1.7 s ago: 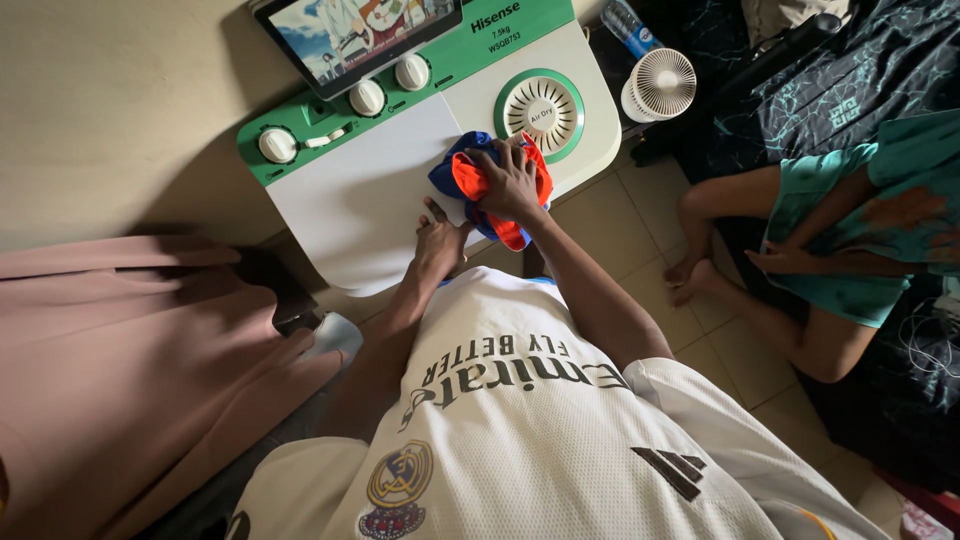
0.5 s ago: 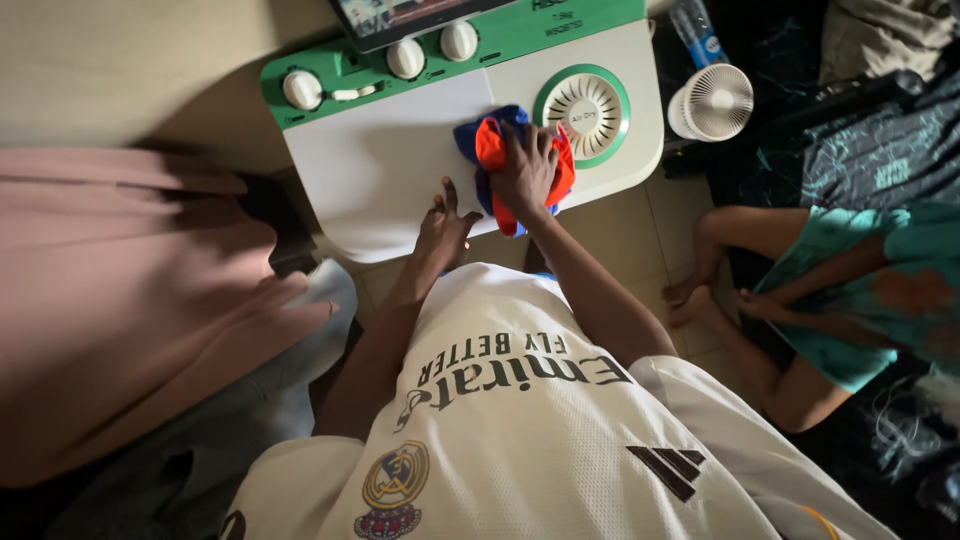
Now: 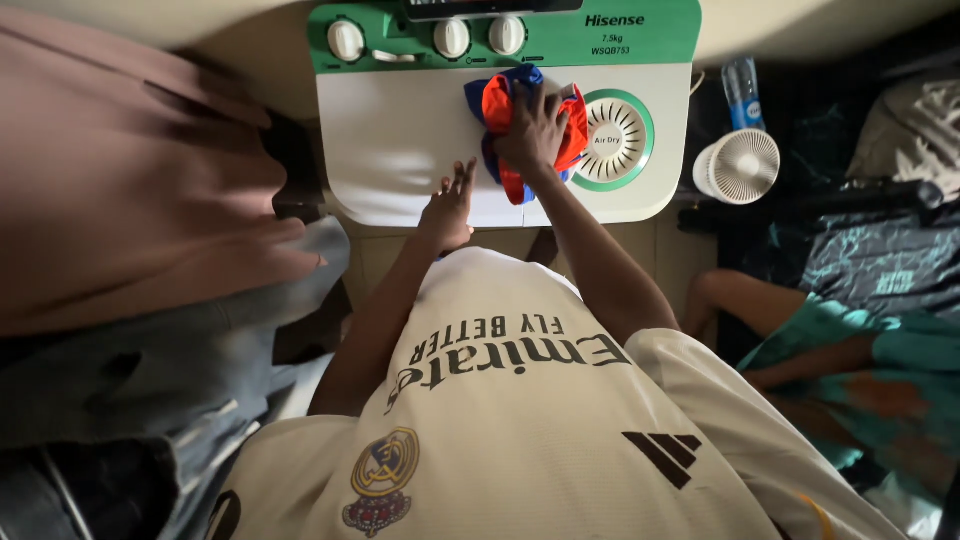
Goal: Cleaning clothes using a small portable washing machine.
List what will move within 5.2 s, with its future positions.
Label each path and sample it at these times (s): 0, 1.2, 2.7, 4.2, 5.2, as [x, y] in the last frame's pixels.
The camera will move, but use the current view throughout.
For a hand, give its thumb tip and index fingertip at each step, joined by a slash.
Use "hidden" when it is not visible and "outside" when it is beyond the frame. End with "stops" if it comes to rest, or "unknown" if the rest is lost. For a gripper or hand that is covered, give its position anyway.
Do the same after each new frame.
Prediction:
blue and orange-red cloth: [526, 127] [517, 151] [494, 166] [527, 116] [476, 160]
left hand: [467, 229]/[473, 163] [459, 232]/[427, 165] [408, 175]/[328, 113] [413, 195]/[335, 126] [413, 198]/[343, 122]
right hand: [495, 141]/[517, 81] [504, 155]/[497, 111] [475, 169]/[506, 130] [505, 128]/[548, 84] [463, 158]/[485, 120]

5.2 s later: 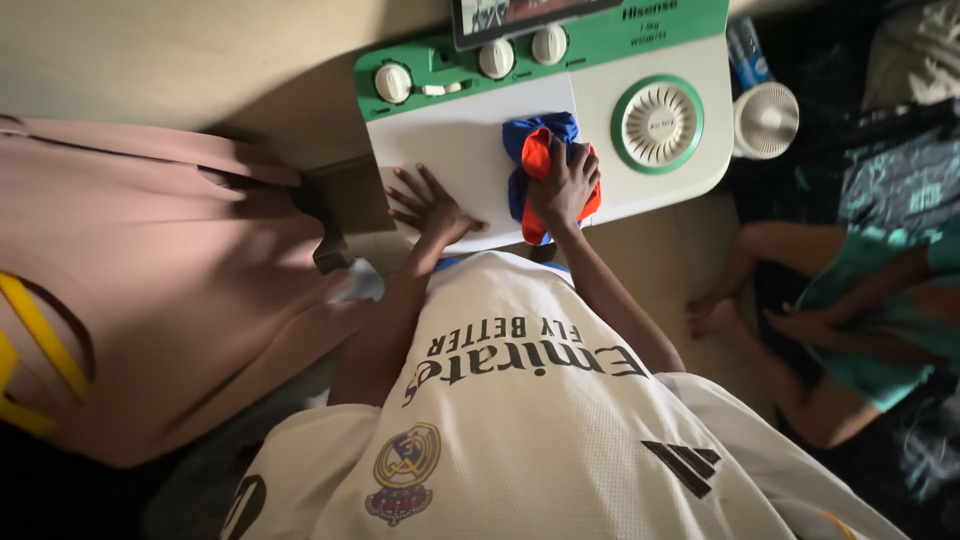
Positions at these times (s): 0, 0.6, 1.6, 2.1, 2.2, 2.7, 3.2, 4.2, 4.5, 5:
blue and orange-red cloth: [550, 172] [567, 149] [580, 132] [582, 154] [581, 161] [571, 182] [578, 168] [497, 160] [517, 133] [465, 166]
left hand: [488, 221]/[412, 163] [511, 32]/outside [490, 176]/[451, 136] [498, 226]/[468, 140] [497, 227]/[471, 139] [490, 216]/[473, 123] [471, 213]/[446, 125] [413, 222]/[392, 141] stops
right hand: [536, 174]/[556, 132] [556, 153]/[568, 109] [562, 139]/[576, 91] [565, 162]/[593, 113] [562, 164]/[596, 120] [559, 184]/[593, 147] [567, 170]/[610, 148] [476, 178]/[474, 122] [498, 142]/[511, 77] [456, 187]/[421, 145]

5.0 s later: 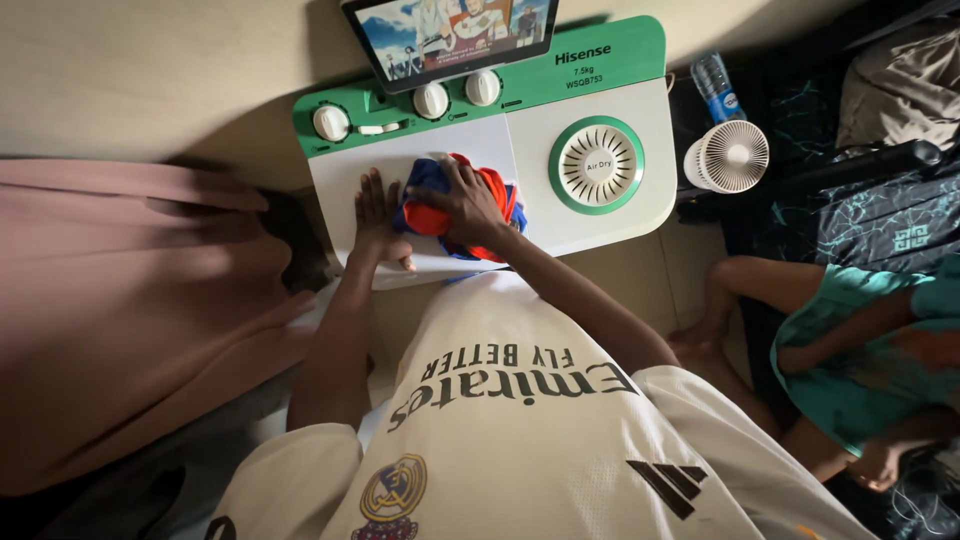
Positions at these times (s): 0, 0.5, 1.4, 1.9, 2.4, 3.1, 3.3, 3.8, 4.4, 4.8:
blue and orange-red cloth: [458, 207] [501, 175] [513, 192] [522, 218] [537, 210] [567, 193] [572, 191] [535, 186] [538, 180] [551, 176]
left hand: [413, 261]/[392, 177] [419, 266]/[399, 182] [474, 255]/[448, 173] [466, 236]/[439, 148] [459, 234]/[431, 145] [473, 253]/[455, 167] [472, 257]/[444, 177] [469, 243]/[418, 181] [480, 258]/[428, 193] [460, 269]/[431, 208]
right hand: [448, 227]/[412, 187] [487, 179]/[478, 138] [498, 203]/[493, 164] [512, 223]/[530, 191] [533, 212]/[550, 179] [560, 190]/[576, 161] [564, 186]/[579, 159] [519, 201]/[513, 144] [524, 190]/[508, 150] [537, 178]/[536, 131]

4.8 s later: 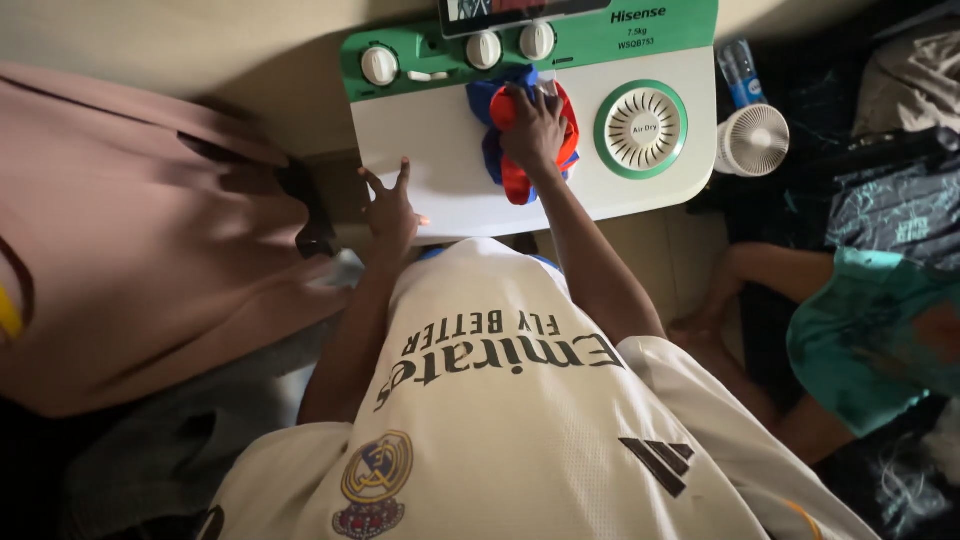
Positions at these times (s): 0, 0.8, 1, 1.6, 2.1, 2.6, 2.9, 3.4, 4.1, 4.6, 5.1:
blue and orange-red cloth: [523, 129] [493, 152] [512, 158] [498, 153] [462, 134] [533, 95] [470, 95] [471, 107] [455, 111] [458, 128] [504, 161]
left hand: [428, 222]/[401, 155] [426, 190]/[410, 139] [418, 182]/[404, 139] [412, 183]/[396, 132] [405, 181]/[369, 111] [398, 177]/[389, 119] [391, 182]/[381, 120] [377, 174]/[379, 123] [409, 186]/[374, 125] [396, 170]/[381, 138] [408, 137]/[403, 134]
right hand: [510, 130]/[510, 78] [481, 159]/[478, 109] [503, 162]/[506, 114] [488, 154]/[499, 105] [455, 149]/[432, 102] [518, 102]/[533, 42] [451, 105]/[445, 50] [451, 123]/[439, 70] [424, 120]/[438, 62] [435, 135]/[449, 84] [471, 165]/[512, 118]

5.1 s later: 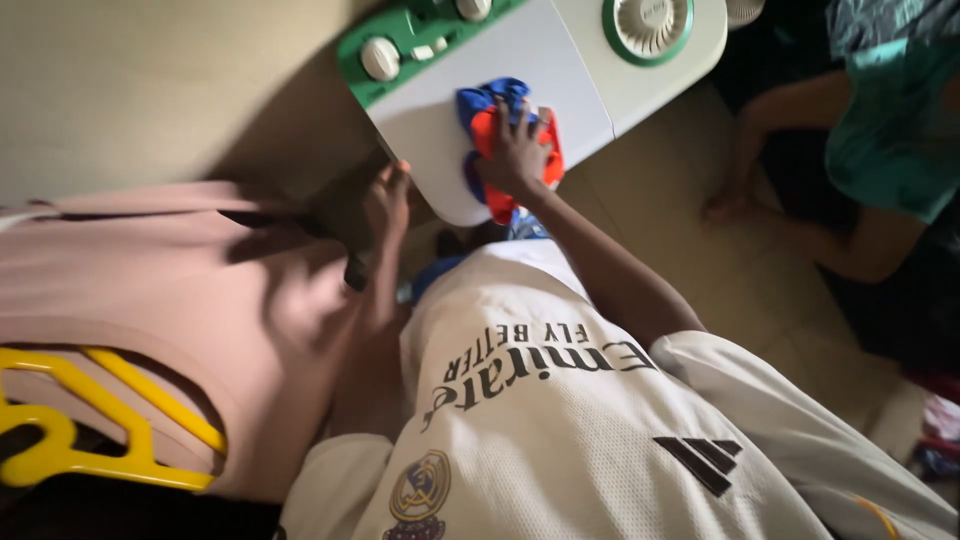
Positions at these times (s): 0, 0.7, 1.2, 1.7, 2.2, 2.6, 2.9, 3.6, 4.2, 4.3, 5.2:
blue and orange-red cloth: [509, 145] [552, 149] [512, 154] [445, 176] [509, 163] [449, 174] [455, 168] [463, 164] [481, 153] [494, 152] [406, 186]
left hand: [407, 165]/[397, 162] [418, 170]/[421, 171] [458, 172]/[417, 161] [377, 189]/[374, 183] [429, 178]/[412, 181] [390, 167]/[368, 172] [360, 167]/[364, 169] [393, 157]/[330, 191] [383, 193]/[295, 209] [381, 192]/[290, 211] [354, 190]/[301, 212]
right hand: [477, 163]/[500, 99] [533, 156]/[543, 113] [484, 161]/[511, 106] [421, 211]/[404, 163] [493, 169]/[497, 126] [428, 198]/[413, 145] [444, 220]/[410, 165] [461, 214]/[417, 161] [475, 194]/[439, 142] [487, 188]/[456, 134] [401, 215]/[361, 170]

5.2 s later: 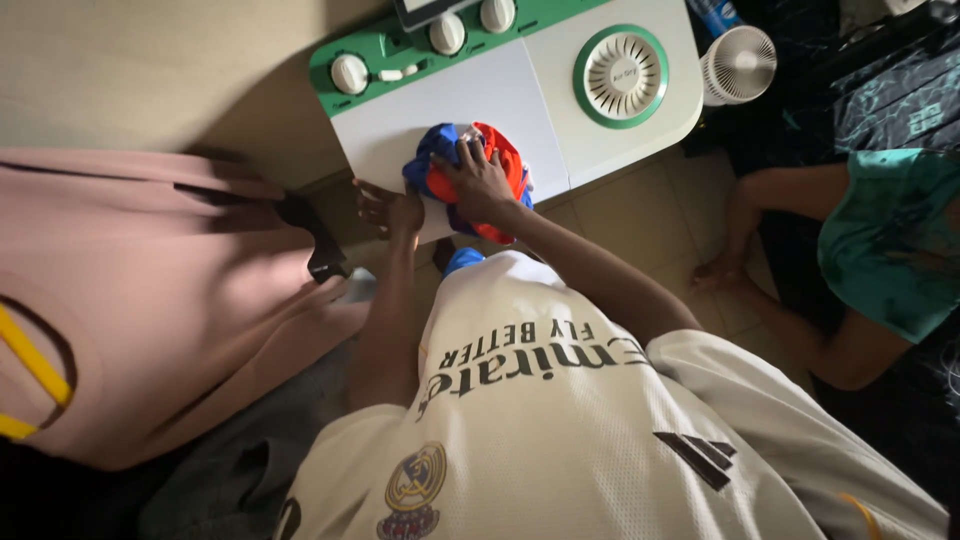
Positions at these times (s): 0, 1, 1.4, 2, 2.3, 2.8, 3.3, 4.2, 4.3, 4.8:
blue and orange-red cloth: [471, 179] [521, 156] [468, 171] [568, 148] [535, 148] [450, 145] [469, 132] [587, 79] [563, 91] [459, 119]
left hand: [409, 174]/[352, 183] [465, 216]/[379, 194] [473, 220]/[388, 196] [470, 210]/[387, 190] [477, 216]/[403, 188] [482, 212]/[424, 190] [434, 236]/[343, 201] [435, 236]/[376, 139] [440, 233]/[381, 137] [463, 210]/[404, 124]
right hand: [458, 206]/[433, 153] [502, 166]/[517, 112] [457, 196]/[431, 156] [550, 145]/[579, 103] [516, 153]/[536, 99] [440, 177]/[406, 138] [458, 162]/[427, 118] [566, 89]/[570, 37] [550, 100]/[544, 52] [447, 139]/[430, 86]

